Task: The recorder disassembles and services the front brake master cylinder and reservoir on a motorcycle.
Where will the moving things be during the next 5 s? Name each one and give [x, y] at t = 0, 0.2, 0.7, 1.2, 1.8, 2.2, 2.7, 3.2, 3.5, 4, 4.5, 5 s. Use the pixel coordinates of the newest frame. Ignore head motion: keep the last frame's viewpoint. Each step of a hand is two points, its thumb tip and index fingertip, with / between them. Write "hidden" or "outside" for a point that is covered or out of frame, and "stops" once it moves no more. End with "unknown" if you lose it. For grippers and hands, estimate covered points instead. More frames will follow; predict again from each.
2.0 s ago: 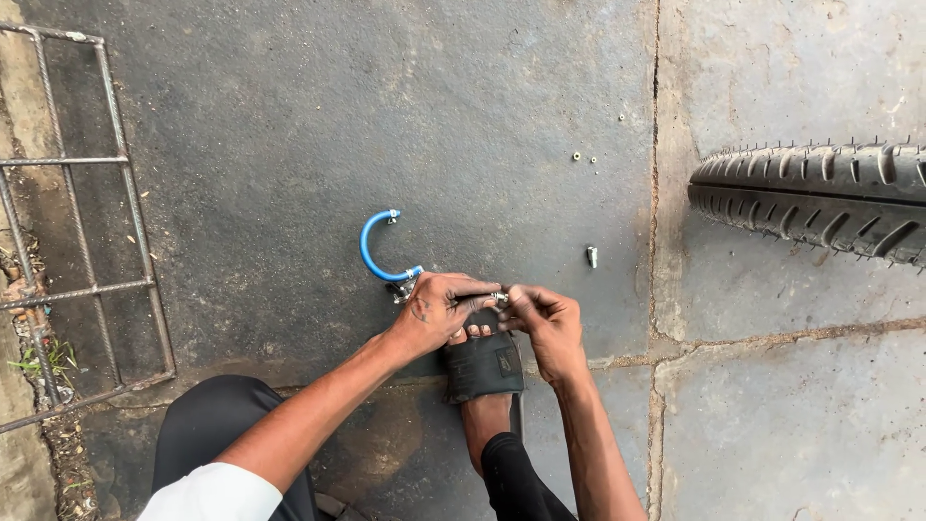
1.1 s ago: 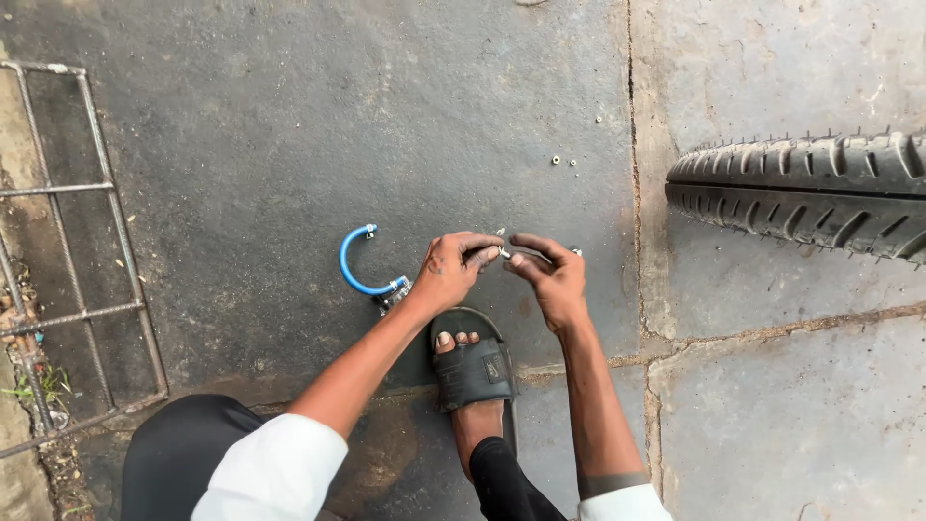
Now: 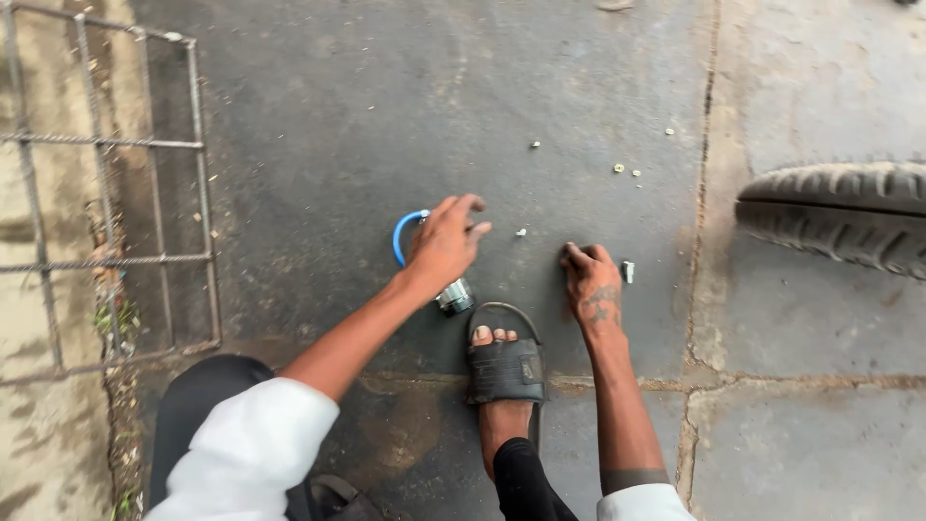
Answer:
brake fluid reservoir with blue hose: [453, 295] [453, 295] [445, 301] [448, 305] [448, 308] [447, 311] [451, 309] [453, 316] stops
small silver nut: [535, 143] [535, 143] [535, 143] [535, 143] [535, 143] [535, 143] [535, 143] [514, 219] [501, 264] [466, 302] [467, 300] hidden
flat silver washer: [564, 260] [561, 261] [551, 261] [540, 262] stops
left hand: [487, 232]/[477, 213] [439, 301]/[419, 263] [437, 311]/[426, 286] [445, 306]/[444, 283] [447, 312]/[450, 288] [446, 312]/[454, 290] [448, 313]/[455, 294] [450, 315]/[456, 299] [450, 316]/[457, 302] stops
right hand: [565, 258]/[567, 248] [562, 254]/[567, 246] [509, 266]/[509, 256] [462, 286]/[460, 276] [466, 301]/[459, 286] [465, 305]/[462, 293] [572, 215]/[572, 201] [527, 177]/[516, 163] [505, 262]/[502, 254] [473, 305]/[471, 300] [473, 303]/[469, 296] [466, 298]/[476, 307]

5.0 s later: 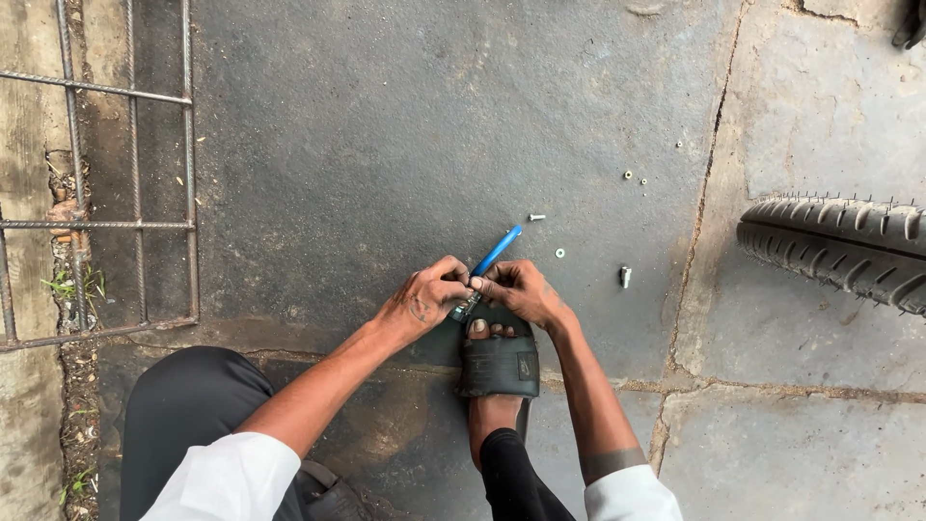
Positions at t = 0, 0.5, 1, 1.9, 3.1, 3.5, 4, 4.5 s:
brake fluid reservoir with blue hose: [463, 304] [467, 303] [467, 307] [471, 304] [473, 222] [522, 217] [508, 197] [515, 226]
left hand: [462, 300]/[468, 294] [462, 303]/[469, 294] [465, 301]/[468, 295] [472, 311]/[476, 299] [475, 293]/[483, 189] [514, 280]/[543, 153] [503, 277]/[524, 146] [518, 271]/[543, 198]
right hand: [476, 284]/[483, 294] [479, 281]/[483, 290] [480, 283]/[483, 290] [487, 294]/[486, 296] [522, 253]/[502, 246] [539, 266]/[551, 216] [550, 258]/[563, 232] [546, 272]/[564, 252]

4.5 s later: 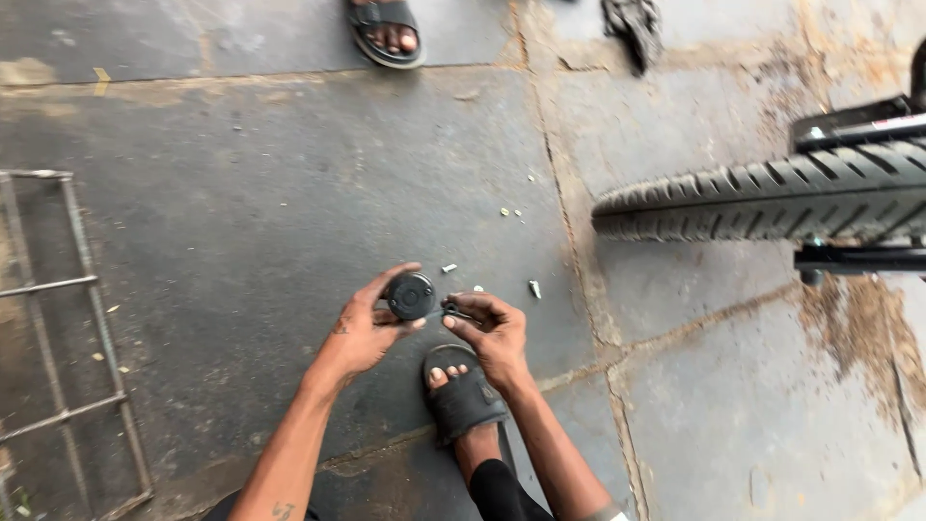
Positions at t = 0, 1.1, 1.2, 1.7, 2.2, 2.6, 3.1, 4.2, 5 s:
brake fluid reservoir with blue hose: [409, 297] [443, 305] [455, 311] [466, 338] [465, 377] [465, 402] [462, 385] [446, 364] [425, 341]
thick silver adapter bolt: [534, 289] [535, 286] [526, 286] [505, 312] [502, 337] [506, 356] [504, 354] [486, 346] [506, 323]
left hand: [425, 328]/[421, 267] [443, 317]/[444, 279] [450, 323]/[453, 292] [473, 353]/[470, 321] [469, 372]/[477, 376] [469, 394]/[485, 418] [466, 395]/[471, 384] [458, 382]/[438, 335] [447, 369]/[428, 307]
right hand: [450, 323]/[456, 302] [533, 292]/[538, 281] [522, 297]/[534, 285] [495, 323]/[514, 318] [493, 349]/[515, 310] [493, 370]/[516, 339] [493, 370]/[514, 334] [479, 357]/[500, 349] [508, 335]/[509, 310]

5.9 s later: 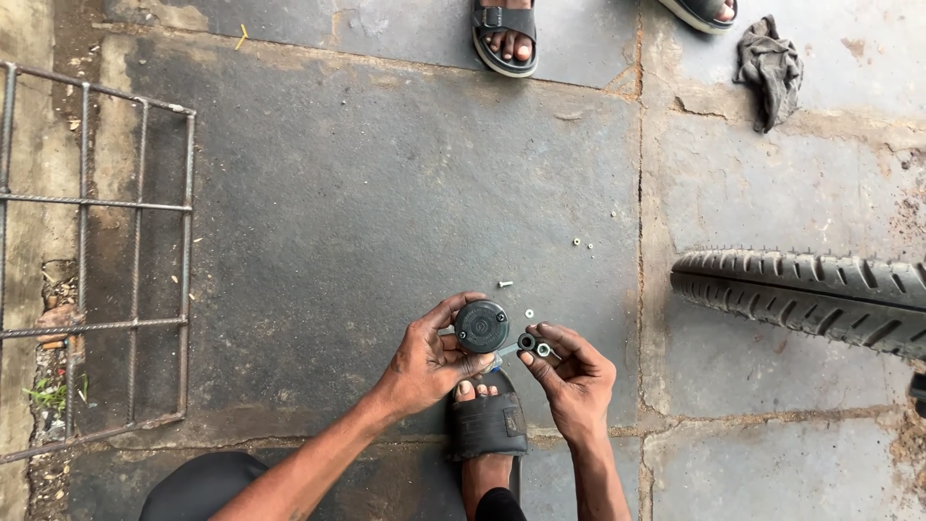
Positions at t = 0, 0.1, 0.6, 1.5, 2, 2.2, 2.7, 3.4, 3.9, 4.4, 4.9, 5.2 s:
brake fluid reservoir with blue hose: [480, 329] [479, 326] [537, 291] hidden hidden hidden outside outside outside outside outside hidden
thick silver adapter bolt: [543, 349] [541, 346] [589, 326] outside hidden outside outside hidden hidden hidden hidden hidden
left hand: [488, 360]/[484, 300] [488, 358]/[484, 297] [554, 328]/[526, 268] unknown
right hand: [527, 361]/[540, 329] [527, 358]/[538, 328] [573, 339]/[581, 309] outside unknown

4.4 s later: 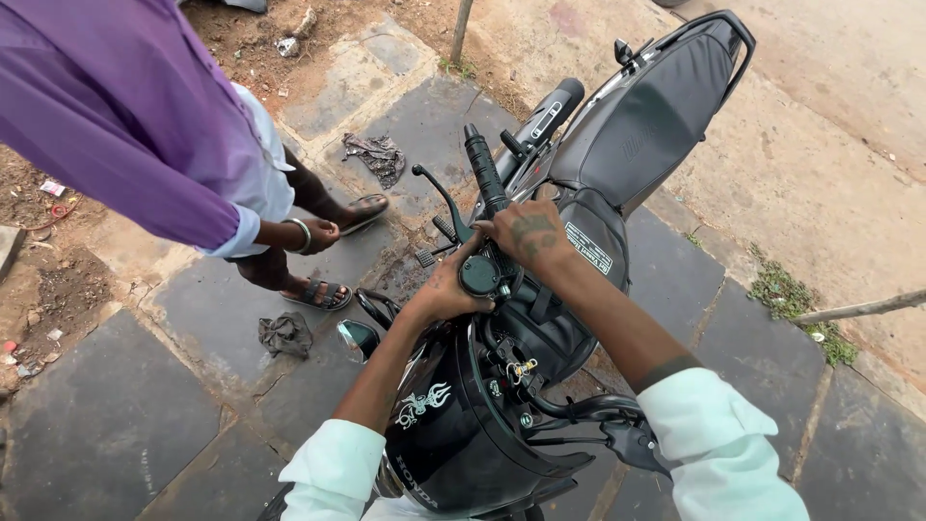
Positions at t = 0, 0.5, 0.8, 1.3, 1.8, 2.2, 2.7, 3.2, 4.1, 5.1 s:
brake fluid reservoir with blue hose: [479, 275] [405, 272] [323, 324] [302, 406] [311, 403] [304, 413] [317, 413] [323, 396] [365, 401] outside
left hand: [489, 310]/[479, 233] [444, 301]/[406, 221] [376, 335]/[325, 275] [347, 406]/[307, 372] [353, 405]/[315, 368] [347, 413]/[306, 382] [357, 415]/[321, 380] [368, 397]/[333, 367] [408, 397]/[375, 372] outside/[300, 519]
right hand: [479, 229]/[510, 233] [467, 228]/[503, 242] [480, 222]/[511, 219] [489, 212]/[508, 211] [478, 211]/[490, 209] [480, 212]/[498, 206] [461, 220]/[480, 217] [474, 219]/[507, 236] [486, 230]/[496, 217] [498, 225]/[512, 224]

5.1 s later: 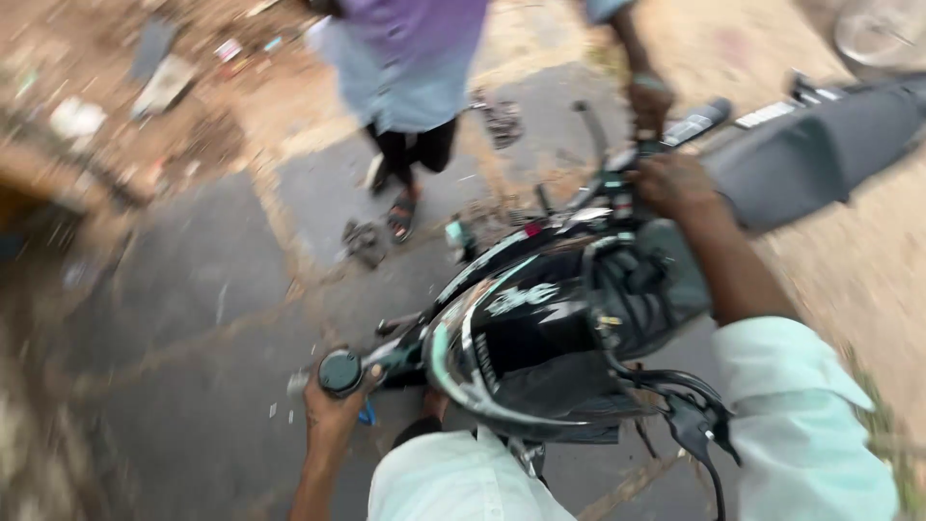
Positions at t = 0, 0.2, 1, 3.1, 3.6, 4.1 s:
brake fluid reservoir with blue hose: [340, 372] [269, 445] outside hidden hidden outside
left hand: [378, 372]/[348, 351] [306, 433]/[266, 424] outside unknown
right hand: [630, 177]/[644, 183] [587, 133]/[603, 139] [365, 488]/[369, 476] outside outside outside

